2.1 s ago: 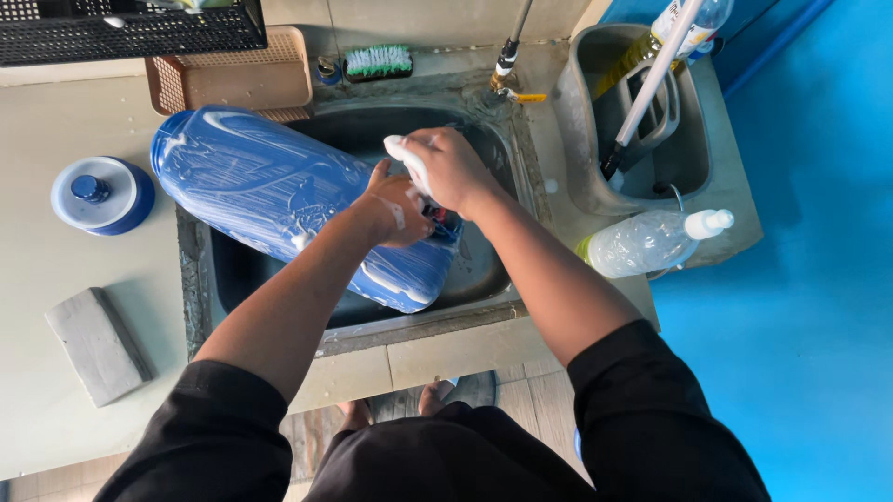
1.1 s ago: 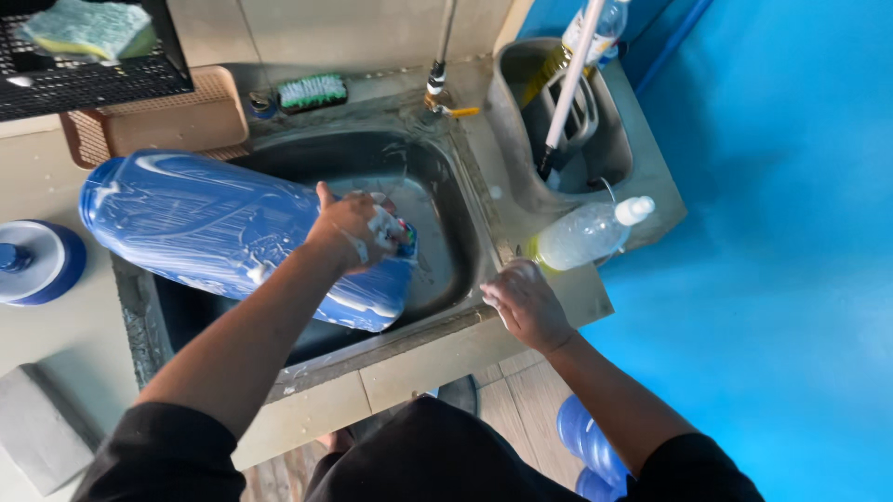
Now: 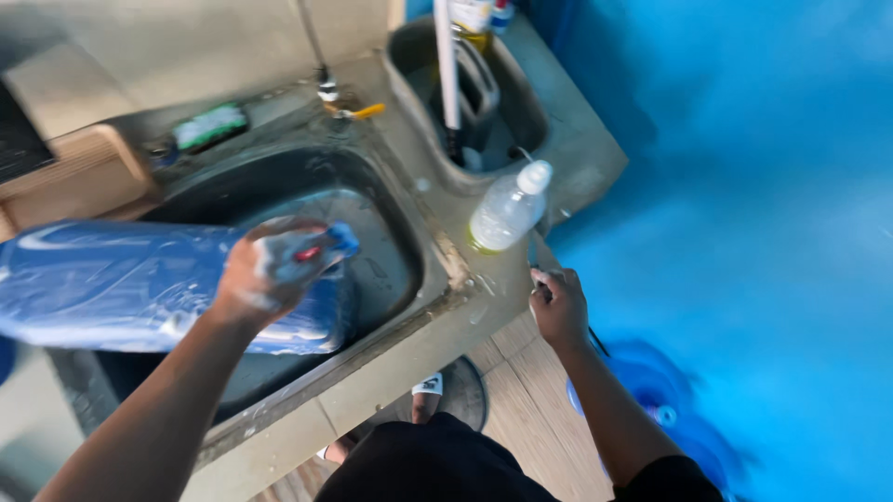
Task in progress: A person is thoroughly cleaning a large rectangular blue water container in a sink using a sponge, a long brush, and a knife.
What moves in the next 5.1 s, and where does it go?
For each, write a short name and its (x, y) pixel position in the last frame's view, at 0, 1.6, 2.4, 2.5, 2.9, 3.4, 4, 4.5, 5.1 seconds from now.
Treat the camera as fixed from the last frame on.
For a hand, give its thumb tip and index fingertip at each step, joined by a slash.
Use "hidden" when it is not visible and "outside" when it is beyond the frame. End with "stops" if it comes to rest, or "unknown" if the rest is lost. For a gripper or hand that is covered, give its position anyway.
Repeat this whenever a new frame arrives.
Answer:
large blue water container: (167, 286) (173, 296) (163, 258) (182, 254) (187, 263) stops
small blue screw cap: outside outside outside outside outside outside outside (36, 433) (90, 398)
small knife: (534, 258) (534, 258) hidden hidden hidden hidden hidden hidden (407, 349)
left hand: (328, 267)/(327, 262) outside (307, 266)/(290, 272) (312, 260)/(289, 235) (68, 252)/(1, 209) (19, 368)/outside (5, 302)/(12, 297) (22, 409)/(46, 402) (125, 418)/(103, 410)
right hand: (540, 298)/(535, 284) (527, 388)/(524, 379) (394, 174)/(390, 156) (379, 168)/(374, 153) (335, 173)/(330, 148) (433, 296)/(422, 296) (443, 325)/(441, 315) (450, 294)/(465, 295) (416, 388)/(415, 385)

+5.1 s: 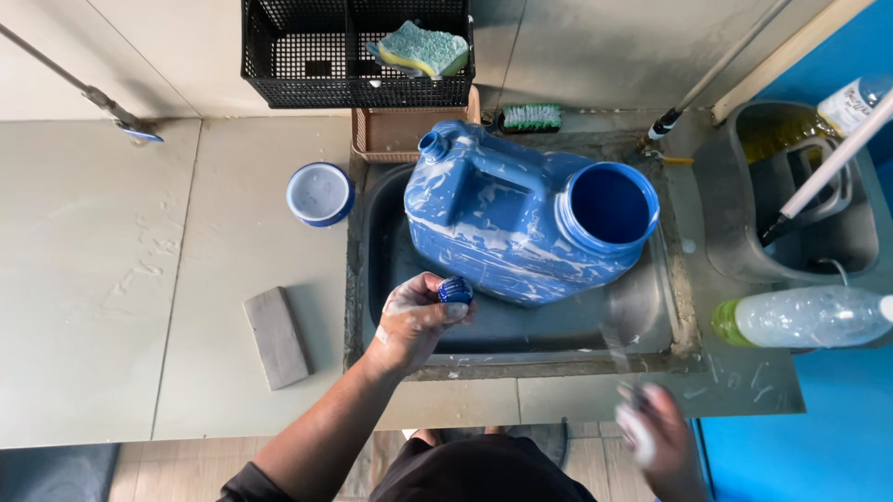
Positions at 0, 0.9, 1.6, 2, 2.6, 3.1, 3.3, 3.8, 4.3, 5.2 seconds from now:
small blue screw cap: (455, 291) (383, 318) (389, 315) (408, 335) (415, 349) (371, 329) (375, 332) (400, 345) (393, 346) (396, 331)
small knife: (624, 376) (458, 320) (462, 322) (497, 283) (436, 308) (465, 344) (462, 346) (484, 329) (476, 355) (462, 340)
left hand: (462, 318)/(447, 303) (410, 329)/(393, 329) (413, 327)/(402, 322) (423, 347)/(421, 339) (434, 363)/(423, 353) (407, 347)/(377, 346) (408, 345)/(374, 348) (428, 367)/(402, 361) (418, 362)/(401, 360) (423, 342)/(414, 337)
right hand: (629, 418)/(631, 415) (449, 360)/(456, 344) (459, 364)/(461, 336) (499, 312)/(478, 328) (443, 350)/(449, 345) (471, 393)/(475, 398) (468, 392)/(482, 398) (495, 378)/(489, 377) (486, 404)/(500, 399) (466, 378)/(457, 391)

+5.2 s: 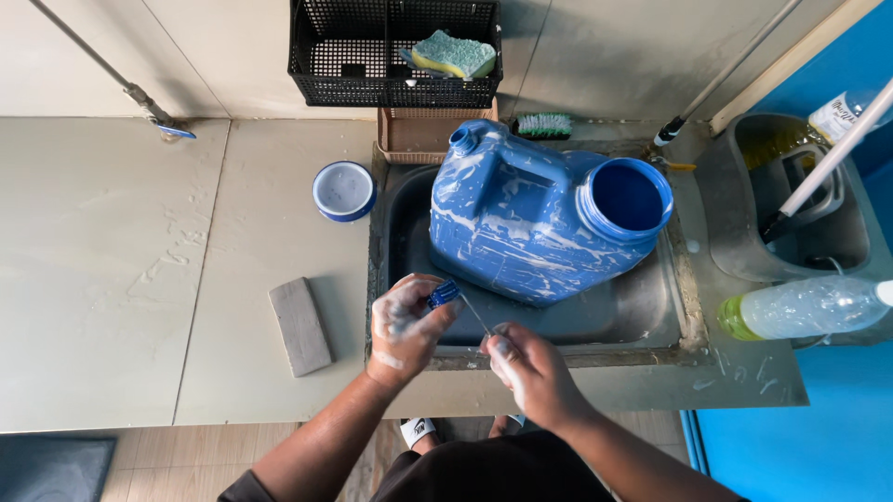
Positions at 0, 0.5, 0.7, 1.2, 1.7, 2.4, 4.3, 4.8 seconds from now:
large blue water container: (544, 215) (544, 215) (544, 215) (544, 215) (544, 215) (544, 215) (483, 209) (518, 234)
small blue screw cap: (442, 294) (462, 313) (468, 322) (478, 333) (444, 340) (467, 326) (341, 193) (341, 193)
small knife: (484, 326) (540, 287) (481, 298) (708, 403) (740, 403) (776, 403) hidden hidden
left hand: (460, 312)/(451, 309) (480, 343)/(458, 333) (487, 351)/(466, 341) (483, 361)/(469, 345) (456, 350)/(443, 345) (482, 333)/(461, 317) (556, 187)/(559, 172) (512, 225)/(497, 208)
right hand: (498, 350)/(488, 364) (512, 331)/(521, 303) (492, 328)/(499, 331) (689, 427)/(687, 430) (626, 408)/(629, 393) (788, 428)/(803, 414) unknown

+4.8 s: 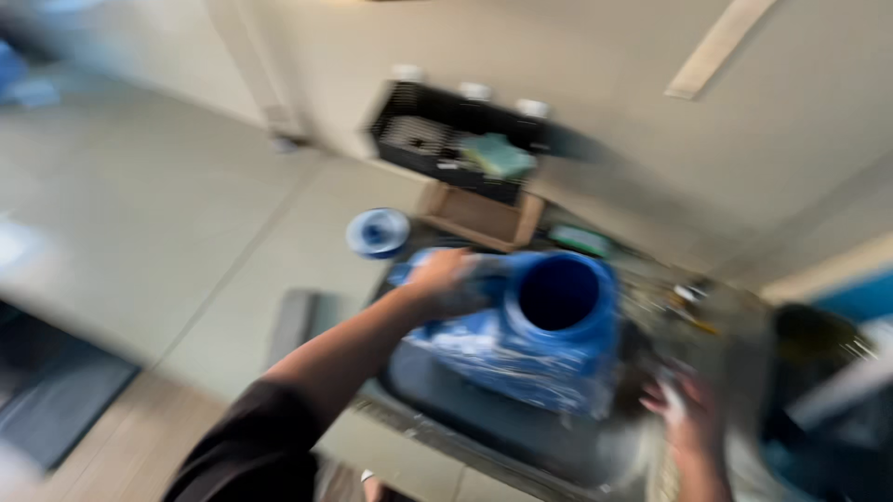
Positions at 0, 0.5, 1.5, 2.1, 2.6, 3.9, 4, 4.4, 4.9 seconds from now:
large blue water container: (509, 328) (492, 320) (468, 328) (491, 332) (478, 330) (489, 333) (493, 328) (479, 344) (476, 328)
yellow and green sponge: (497, 155) (501, 154) (491, 151) (572, 291) (563, 313) (572, 305) (614, 308) (566, 404) (527, 357)
left hand: (493, 309)/(488, 290) (447, 321)/(452, 296) (513, 342)/(532, 326) (512, 325)/(514, 309) (511, 307)/(513, 304) (517, 303)/(514, 301) (515, 301)/(515, 298) (497, 334)/(502, 302) (487, 302)/(495, 293)
right hand: (659, 395)/(661, 379) (524, 175)/(530, 166) (507, 170)/(518, 149) (575, 309)/(571, 285) (558, 317)/(565, 316) (573, 311)/(580, 299) (596, 332)/(603, 325) (558, 426)/(574, 420) (533, 387)/(537, 366)

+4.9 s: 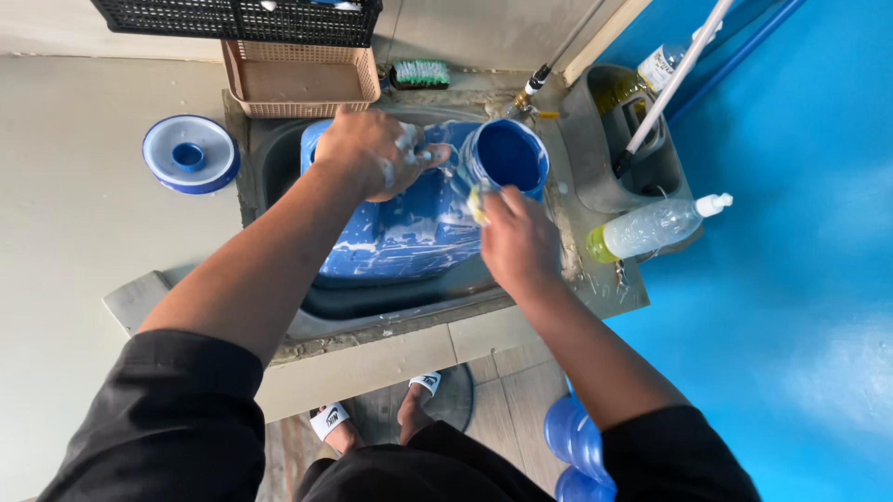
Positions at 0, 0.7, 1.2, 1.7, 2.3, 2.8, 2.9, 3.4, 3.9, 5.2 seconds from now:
large blue water container: (419, 199) (420, 190) (439, 171) (433, 180) (418, 183) (442, 181) (459, 175) (483, 184) (461, 173) (429, 194)
yellow and green sponge: (474, 199) (533, 199) (540, 173) (547, 102) (410, 197) (594, 267) (631, 258) (570, 190) (543, 143) (425, 132)
left hand: (405, 169)/(400, 156) (440, 142)/(407, 131) (442, 135)/(401, 130) (436, 143)/(392, 149) (405, 172)/(395, 160) (455, 151)/(419, 110) (478, 150)/(448, 108) (516, 204)/(507, 164) (487, 177)/(483, 144) (423, 153)/(414, 83)
right hand: (489, 222)/(487, 202) (531, 222)/(528, 205) (544, 167)/(538, 161) (539, 102)/(546, 107) (398, 251)/(389, 204) (607, 277)/(621, 228) (643, 264)/(661, 218) (560, 187)/(551, 172) (543, 160)/(523, 128) (442, 128)/(445, 114)

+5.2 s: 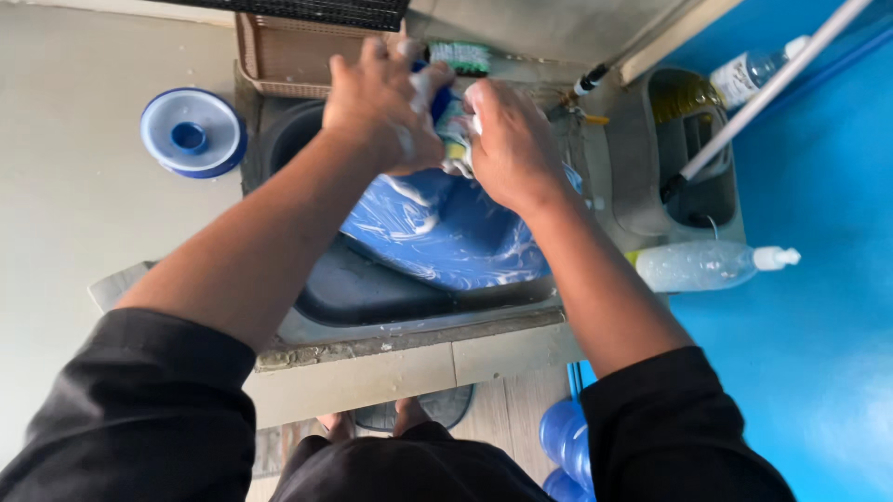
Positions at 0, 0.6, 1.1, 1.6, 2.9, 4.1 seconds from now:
large blue water container: (453, 209) (453, 199) (470, 203) (459, 195) (460, 193) (502, 223)
yellow and green sponge: (458, 137) (540, 173) (606, 170) (508, 221) (511, 217) (732, 184)
left hand: (452, 163)/(452, 78) (467, 175)/(448, 70) (476, 186)/(429, 86) (437, 182)/(443, 121) (431, 204)/(435, 164) (550, 206)/(540, 167)
right hand: (478, 135)/(484, 119) (564, 181)/(549, 148) (618, 164)/(614, 138) (458, 289)/(500, 238) (514, 269)/(499, 236) (685, 228)/(697, 177)

